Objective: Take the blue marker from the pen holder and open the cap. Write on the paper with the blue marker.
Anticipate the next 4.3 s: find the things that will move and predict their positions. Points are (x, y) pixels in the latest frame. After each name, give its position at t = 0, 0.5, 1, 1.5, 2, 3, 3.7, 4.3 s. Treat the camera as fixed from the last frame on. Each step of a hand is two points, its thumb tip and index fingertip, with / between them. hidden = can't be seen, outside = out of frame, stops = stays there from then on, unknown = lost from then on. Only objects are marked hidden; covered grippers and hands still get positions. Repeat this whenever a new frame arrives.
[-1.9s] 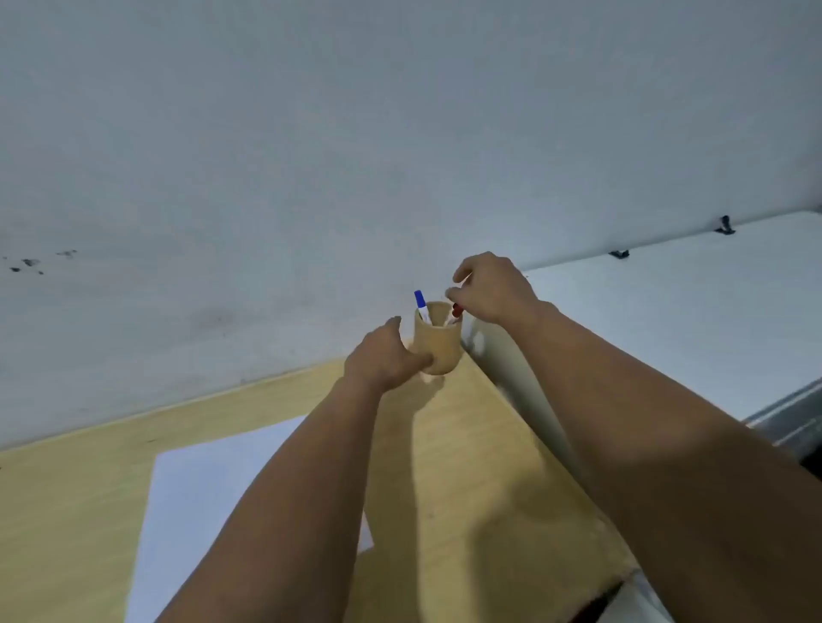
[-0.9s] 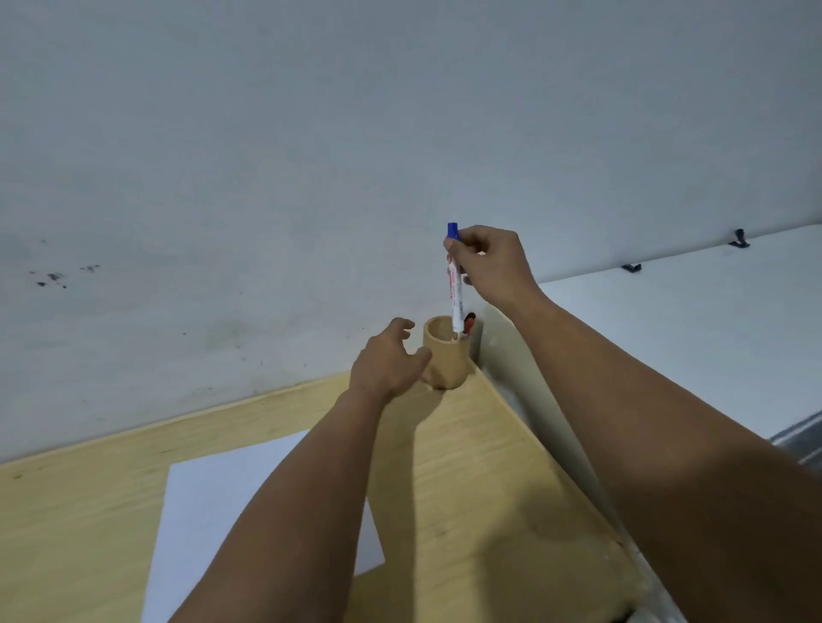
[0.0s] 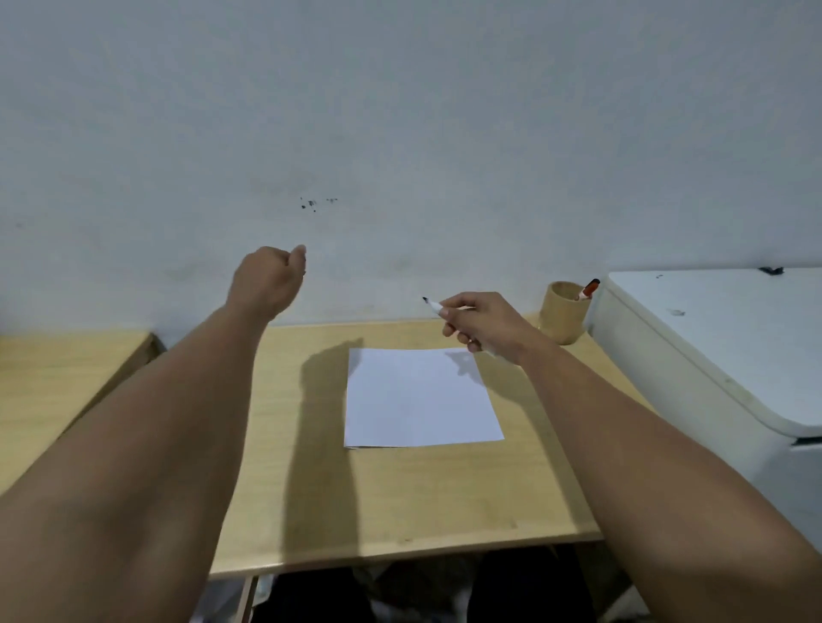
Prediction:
blue marker (white barrel): (457, 322) (464, 297) (437, 326) (407, 332) (388, 344) (377, 348) (386, 344) (404, 311)
left hand: (299, 247)/(289, 289) (328, 354)/(312, 364) (354, 379)/(349, 361) (378, 424)/(369, 385) (373, 425)/(358, 381) (374, 426)/(343, 378) (376, 422)/(350, 387) (319, 361)/(324, 356)
right hand: (440, 311)/(439, 311) (444, 300)/(443, 297) (419, 319)/(415, 327) (391, 326)/(384, 337) (364, 339)/(368, 354) (356, 347)/(364, 361) (361, 340)/(370, 354) (409, 285)/(390, 303)

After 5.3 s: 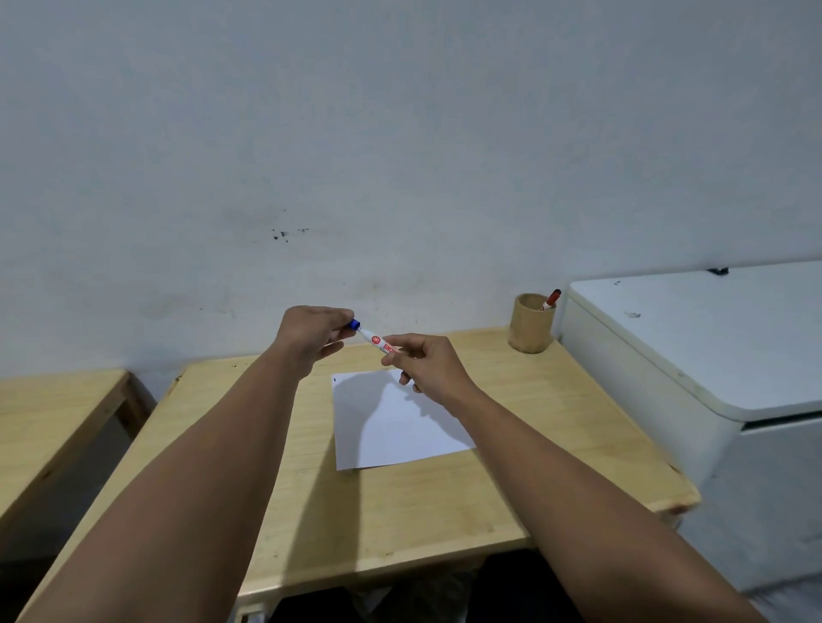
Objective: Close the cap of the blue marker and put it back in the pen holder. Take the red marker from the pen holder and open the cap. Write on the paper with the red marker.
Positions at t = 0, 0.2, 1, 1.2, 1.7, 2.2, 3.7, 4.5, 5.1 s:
blue marker (white barrel): (383, 344) (391, 345) (526, 252) (538, 258) (540, 305) stops
blue marker cap: (353, 325) (364, 325) (527, 224) (545, 237) (546, 297) stops
red marker (white barrel): (546, 306) (546, 306) (546, 306) (546, 306) (546, 306) (546, 303) (348, 355) (405, 325) (370, 359)
left hand: (351, 318)/(354, 320) (361, 318)/(364, 319) (495, 291)/(481, 269) (525, 318)/(498, 283) (543, 328)/(522, 300) (539, 328)/(517, 299) (303, 323)/(296, 359) (337, 398)/(326, 381) (349, 438)/(339, 398)
right hand: (396, 356)/(388, 342) (404, 356)/(396, 341) (520, 259)/(522, 257) (535, 263)/(538, 258) (544, 265)/(554, 273) (546, 300)/(556, 296) (340, 363)/(347, 362) (389, 311)/(375, 324) (350, 364)/(353, 375)

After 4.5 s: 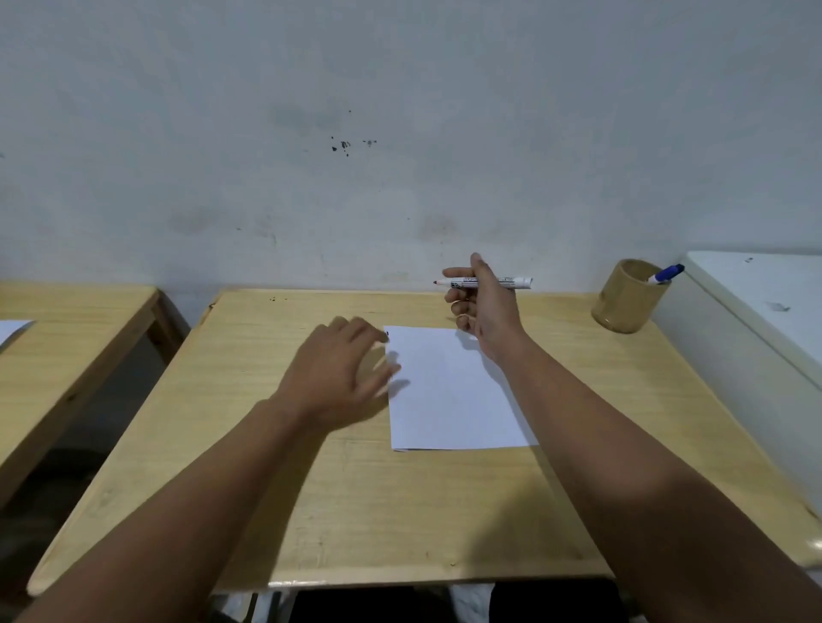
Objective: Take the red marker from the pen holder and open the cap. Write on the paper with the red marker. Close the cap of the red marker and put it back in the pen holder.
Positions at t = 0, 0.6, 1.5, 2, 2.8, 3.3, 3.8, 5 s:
red marker (white barrel): (484, 283) (432, 317) (421, 323) (446, 308) (476, 323) (494, 322) (540, 307) (650, 277)
red marker cap: (343, 337) (343, 337) (343, 337) (343, 337) (399, 289) (442, 302) hidden (667, 261)
left hand: (397, 364)/(383, 339) (406, 411)/(394, 358) (406, 410)/(372, 353) (349, 340)/(340, 311) (398, 283)/(399, 289) (440, 291)/(441, 297) (506, 281)/(508, 288) (655, 306)/(626, 266)
right hand: (466, 262)/(446, 276) (408, 319)/(411, 332) (394, 324)/(399, 338) (407, 289)/(416, 307) (473, 323)/(464, 309) (491, 329)/(487, 308) (540, 313)/(531, 309) (651, 258)/(666, 270)

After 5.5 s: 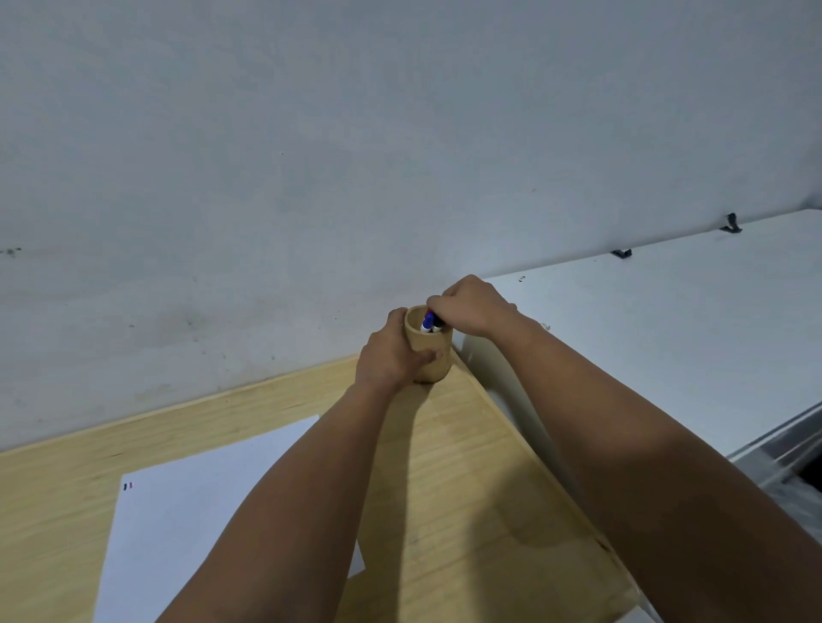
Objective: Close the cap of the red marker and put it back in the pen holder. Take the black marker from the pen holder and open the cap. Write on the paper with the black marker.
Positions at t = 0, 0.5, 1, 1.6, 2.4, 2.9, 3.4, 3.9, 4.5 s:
black marker (white barrel): hidden (451, 281) (304, 411) (57, 469) (206, 386) (178, 447) (178, 458) (168, 462) (175, 459)
black marker cap: (455, 277) (462, 239) (247, 379) outside outside outside stops
left hand: (438, 353)/(411, 316) (433, 362)/(395, 303) (200, 330)/(228, 398) outside (23, 513)/outside outside/(120, 542) outside/(95, 537) outside/(95, 537) (13, 560)/outside
right hand: (436, 307)/(452, 316) (451, 249)/(462, 271) (267, 400)/(257, 402) (65, 484)/(64, 480) (167, 394)/(172, 406) (120, 448)/(142, 474) (136, 471)/(147, 487) (128, 474)/(141, 492) (105, 461)/(144, 474)

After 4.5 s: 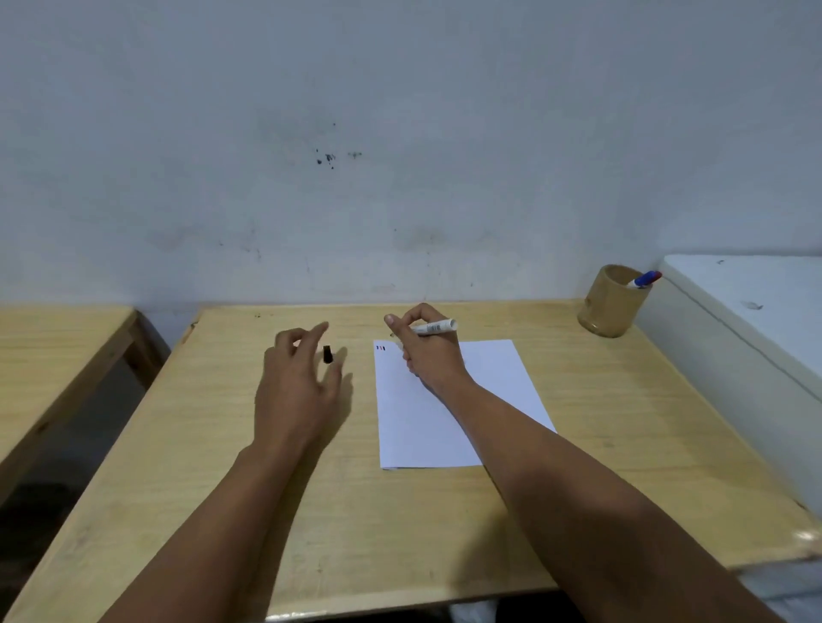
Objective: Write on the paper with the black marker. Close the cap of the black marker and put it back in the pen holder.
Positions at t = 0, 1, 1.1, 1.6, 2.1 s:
black marker (white barrel): (429, 329) (457, 321) (465, 317) (495, 309) (585, 275)
black marker cap: (327, 355) (403, 290) (415, 289) (453, 288) (580, 243)
left hand: (342, 359)/(328, 327) (394, 283)/(401, 286) (406, 281)/(413, 284) (445, 279)/(451, 286) (571, 243)/(576, 236)
right hand: (386, 317)/(406, 334) (470, 330)/(461, 312) (477, 326)/(469, 308) (499, 314)/(495, 301) (578, 289)/(579, 270)

